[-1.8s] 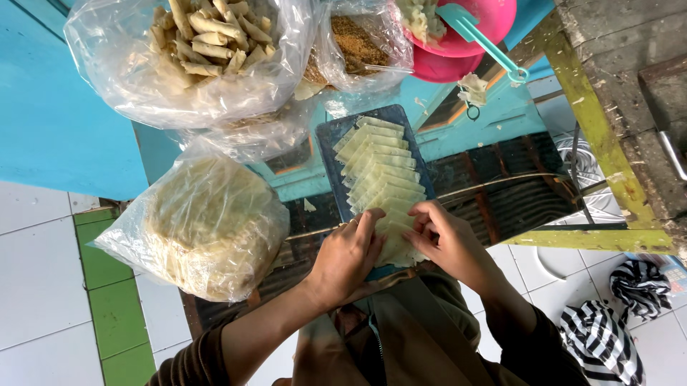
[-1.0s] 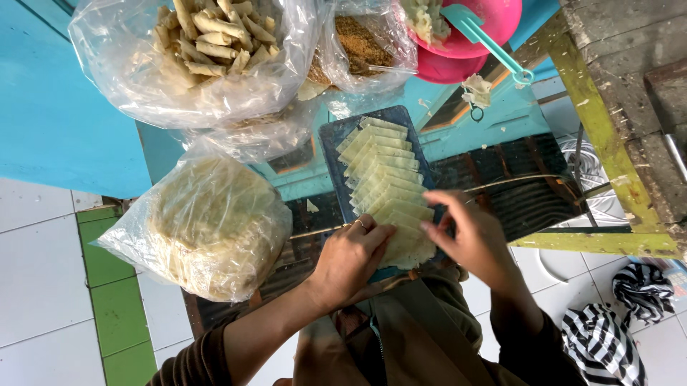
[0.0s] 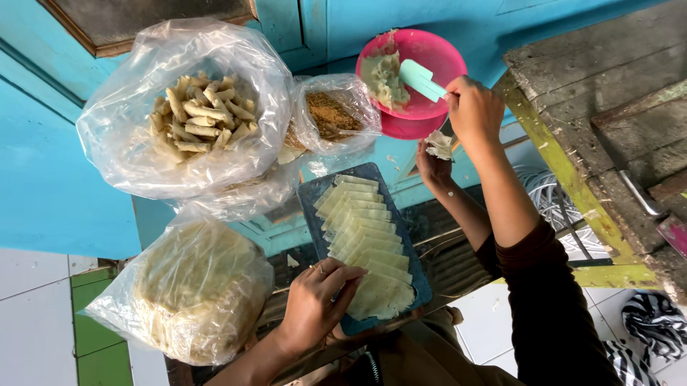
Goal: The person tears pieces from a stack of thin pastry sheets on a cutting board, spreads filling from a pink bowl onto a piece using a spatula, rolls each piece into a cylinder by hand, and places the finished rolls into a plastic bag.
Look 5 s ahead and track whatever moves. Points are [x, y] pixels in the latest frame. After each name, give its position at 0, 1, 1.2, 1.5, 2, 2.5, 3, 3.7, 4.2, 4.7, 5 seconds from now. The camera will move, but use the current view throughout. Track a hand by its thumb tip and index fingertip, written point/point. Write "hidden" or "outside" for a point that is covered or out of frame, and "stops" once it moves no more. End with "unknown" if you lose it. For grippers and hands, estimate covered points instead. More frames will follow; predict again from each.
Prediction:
mint green spatula: [442, 93] [436, 102] [436, 99] [435, 99] [446, 84] [434, 234] [417, 254] [450, 231] [430, 258] [425, 258] [425, 251]
left hand: [355, 283]/[360, 272] [356, 277]/[363, 266] [359, 274]/[364, 264] [361, 275]/[367, 264] [357, 264]/[354, 242] [370, 281]/[358, 220] [371, 280]/[360, 221] [372, 283]/[361, 226] [376, 300]/[362, 225] [381, 299]/[363, 228] [383, 299]/[362, 228]
right hand: [445, 92]/[450, 90] [435, 94]/[434, 91] [435, 92]/[433, 90] [436, 94]/[433, 92] [447, 90]/[449, 83] [452, 238]/[444, 226] [442, 253]/[428, 246] [477, 228]/[458, 225] [455, 250]/[439, 246] [444, 253]/[431, 245] [444, 249]/[431, 239]

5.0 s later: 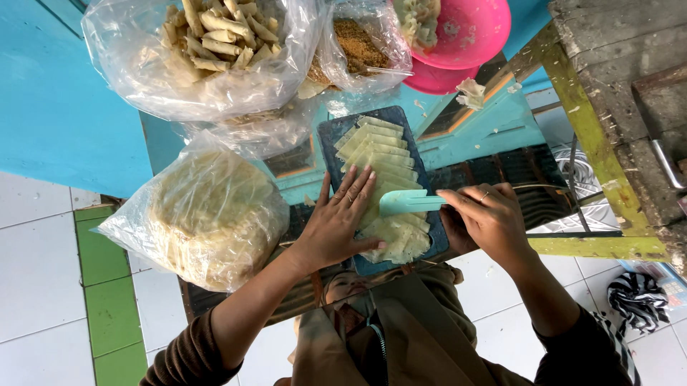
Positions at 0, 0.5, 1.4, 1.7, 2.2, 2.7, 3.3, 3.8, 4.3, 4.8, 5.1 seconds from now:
mint green spatula: [436, 200] [434, 181] [410, 126] [440, 117] [446, 206] [447, 195] [431, 196] [421, 165] [415, 143] [429, 138] [415, 150]
left hand: [386, 249]/[371, 175] [385, 242]/[367, 173] [383, 240]/[365, 168] [383, 237]/[364, 167] [382, 238]/[363, 167] [381, 237]/[362, 166] stops
right hand: [453, 204]/[442, 192] [450, 183]/[437, 173] [427, 112]/[414, 115] [457, 118]/[446, 113] [463, 202]/[452, 193] [464, 194]/[455, 185] [449, 196]/[447, 190] [438, 165]/[436, 158] [430, 143]/[430, 135] [447, 143]/[449, 134] [427, 149]/[428, 142]

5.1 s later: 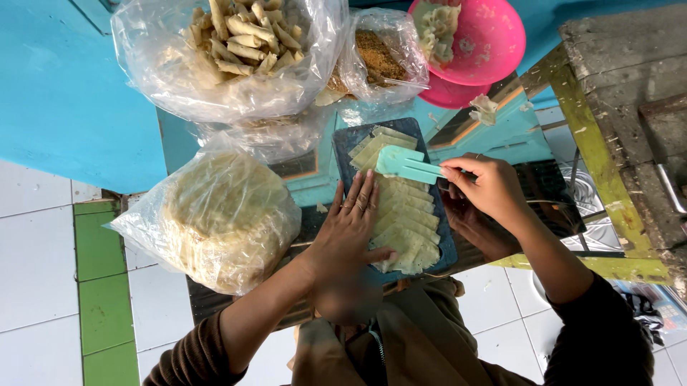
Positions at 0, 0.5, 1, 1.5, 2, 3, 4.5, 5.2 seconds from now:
mint green spatula: [433, 170] [439, 149] [430, 150] [425, 140] [433, 129] [444, 121] [483, 95] [472, 104]
right hand: [445, 171]/[446, 163] [454, 155]/[453, 146] [445, 150]/[441, 142] [438, 135]/[438, 131] [446, 126]/[445, 121] [454, 123]/[455, 118] [484, 111]/[487, 90] [474, 110]/[471, 101]

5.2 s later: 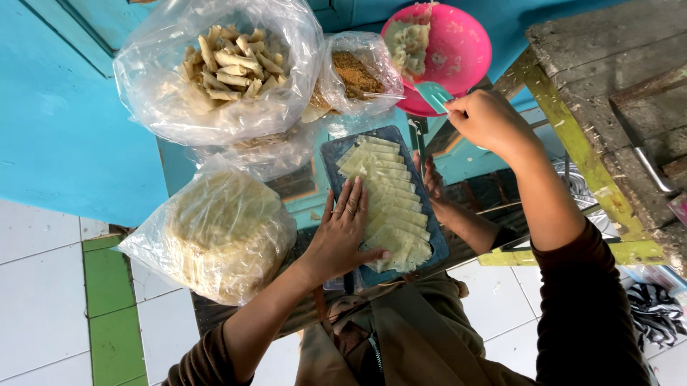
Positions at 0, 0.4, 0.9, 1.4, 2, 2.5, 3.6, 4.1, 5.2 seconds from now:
mint green spatula: [447, 108] [440, 142] [408, 185] [408, 168] [409, 143] [442, 184] [435, 193] [439, 208] [425, 189]
right hand: [449, 113]/[445, 105] [452, 165]/[448, 136] [427, 194]/[419, 182] [426, 175]/[417, 164] [427, 149]/[418, 139] [463, 187]/[458, 176] [454, 193]/[448, 184] [457, 211]/[450, 201] [444, 190]/[433, 181]

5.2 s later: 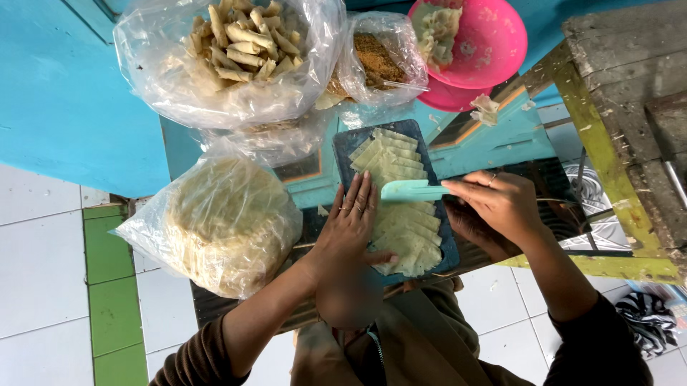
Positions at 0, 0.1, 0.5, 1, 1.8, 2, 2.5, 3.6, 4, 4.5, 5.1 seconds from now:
mint green spatula: [438, 190] [437, 180] [429, 141] [431, 121] [510, 60] [488, 69] [487, 75] stops
small clear plastic spoon: [406, 85] [406, 85] [406, 85] [406, 85] [406, 85] [406, 85] [399, 84] [395, 75] [404, 68] stops
left hand: [397, 259]/[371, 184] [398, 260]/[373, 184] [396, 261]/[372, 184] [396, 261]/[371, 185] [396, 258]/[371, 184] [396, 259]/[371, 185] [393, 262]/[392, 208] [384, 252]/[373, 243] [385, 252]/[375, 243] [386, 248]/[375, 244] [386, 252]/[379, 239]
right hand: [457, 192]/[447, 183] [457, 182]/[447, 172] [444, 139]/[437, 129] [450, 123]/[444, 115] [500, 74]/[506, 52] [482, 73]/[491, 50] [408, 95]/[416, 83] [409, 86]/[406, 80] [418, 76]/[414, 71] [411, 75]/[408, 70] [410, 70]/[406, 68]

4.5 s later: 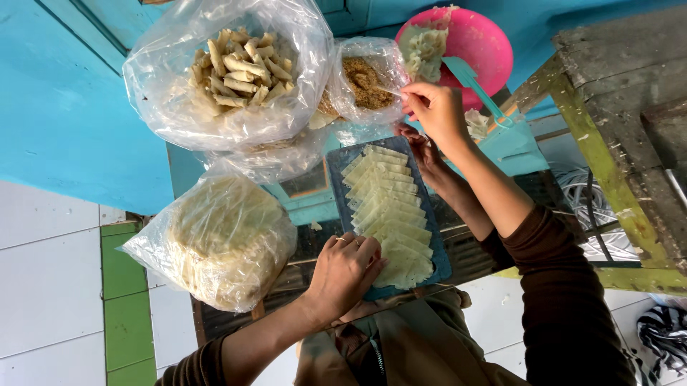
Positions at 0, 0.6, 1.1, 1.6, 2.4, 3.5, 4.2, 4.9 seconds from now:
small clear plastic spoon: [390, 91] [393, 89] [386, 89] [427, 112] [427, 263] [434, 255] hidden hidden
thin pastry sheet piece: [403, 265] [403, 265] [403, 265] [403, 265] [403, 265] [403, 265] [403, 265] [382, 270]
left hand: [383, 262]/[371, 257] [382, 265]/[375, 252] [381, 262]/[378, 248] [382, 272]/[376, 247] [385, 275]/[367, 249] [369, 277]/[359, 271] [373, 282]/[369, 279] [363, 280]/[352, 263]
right hand: [404, 93]/[401, 89] [403, 88]/[399, 86] [402, 88]/[399, 89] [465, 124]/[458, 121] [463, 271]/[456, 260] [478, 261]/[474, 258] [412, 216]/[415, 210] [372, 290]/[380, 276]

